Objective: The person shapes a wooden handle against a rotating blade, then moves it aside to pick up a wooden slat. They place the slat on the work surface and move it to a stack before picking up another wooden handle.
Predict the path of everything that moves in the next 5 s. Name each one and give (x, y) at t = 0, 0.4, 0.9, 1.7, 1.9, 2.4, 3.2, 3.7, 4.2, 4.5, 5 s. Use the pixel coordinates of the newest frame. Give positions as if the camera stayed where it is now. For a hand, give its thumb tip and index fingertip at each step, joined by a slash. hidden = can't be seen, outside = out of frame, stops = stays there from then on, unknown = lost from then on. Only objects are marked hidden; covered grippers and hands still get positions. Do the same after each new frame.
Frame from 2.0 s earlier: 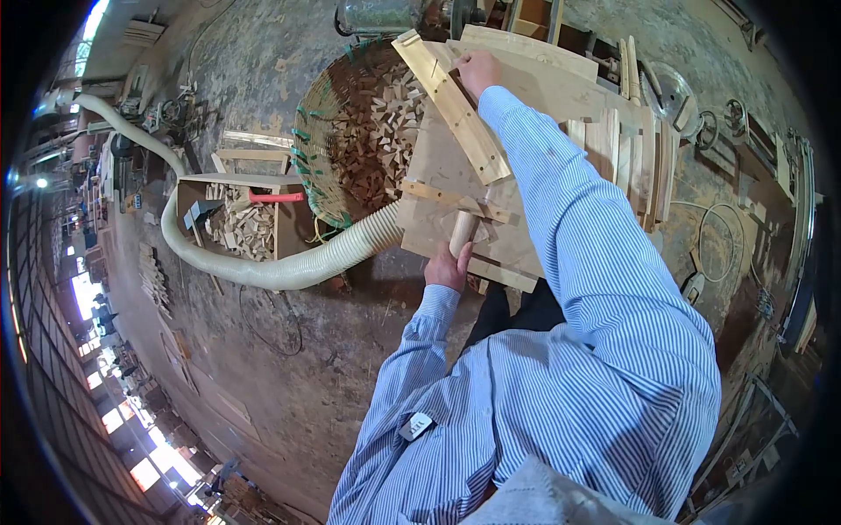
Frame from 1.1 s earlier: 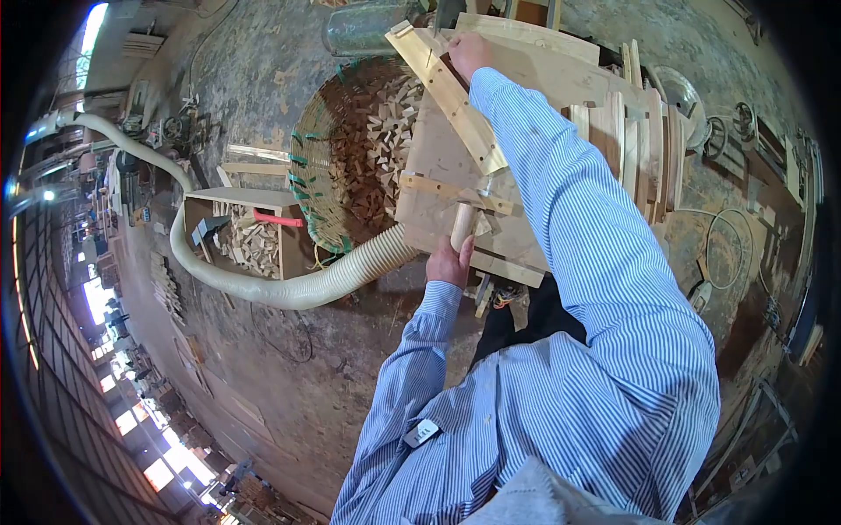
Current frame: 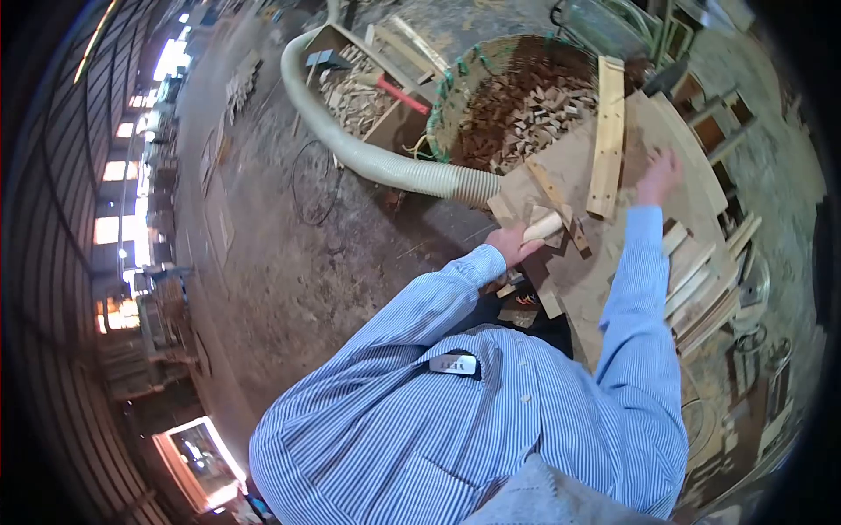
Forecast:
pale rounded wooden handle: (540, 230) (536, 231) (531, 234) (533, 222) (530, 240) (525, 252) (523, 252) (522, 253) (506, 267) (499, 278) (512, 260)
left hand: (542, 244)/(522, 233) (528, 255)/(527, 243) (505, 297)/(518, 277) (520, 243)/(549, 230) (539, 281)/(571, 272) (557, 322)/(587, 323) (497, 456)/(519, 459) (559, 351)/(578, 336) (540, 339)/(554, 321) (531, 357)/(545, 340) (511, 281)/(512, 257)
right hand: (665, 147)/(667, 143) (452, 184)/(454, 160) (493, 312)/(503, 301) (506, 385)/(524, 377) (501, 390)/(519, 383) (491, 400)/(508, 396) (449, 398)/(463, 397) (449, 373)/(463, 371) (441, 427)/(448, 425) (421, 405)/(421, 400) (412, 384)/(410, 381)

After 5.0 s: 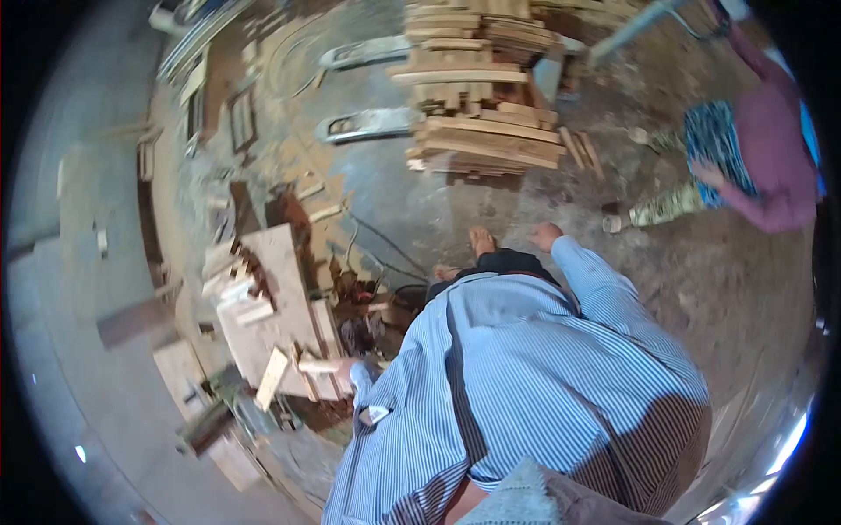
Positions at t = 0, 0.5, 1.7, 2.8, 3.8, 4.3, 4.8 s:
left hand: (329, 351)/(328, 362) (336, 354)/(334, 365) (339, 353)/(340, 363) (363, 353)/(345, 358) (334, 356)/(340, 366) stops
right hand: (526, 240)/(533, 239) (484, 234)/(490, 230) (467, 262)/(472, 261) (467, 268)/(468, 266) stops

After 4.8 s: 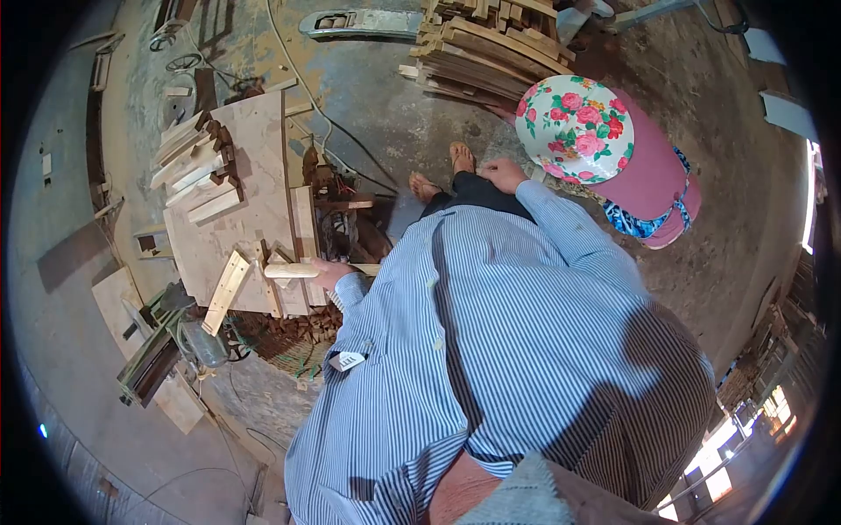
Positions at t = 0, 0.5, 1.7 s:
right hand: (479, 172)/(484, 169) (479, 171)/(483, 169) (451, 163)/(457, 158)

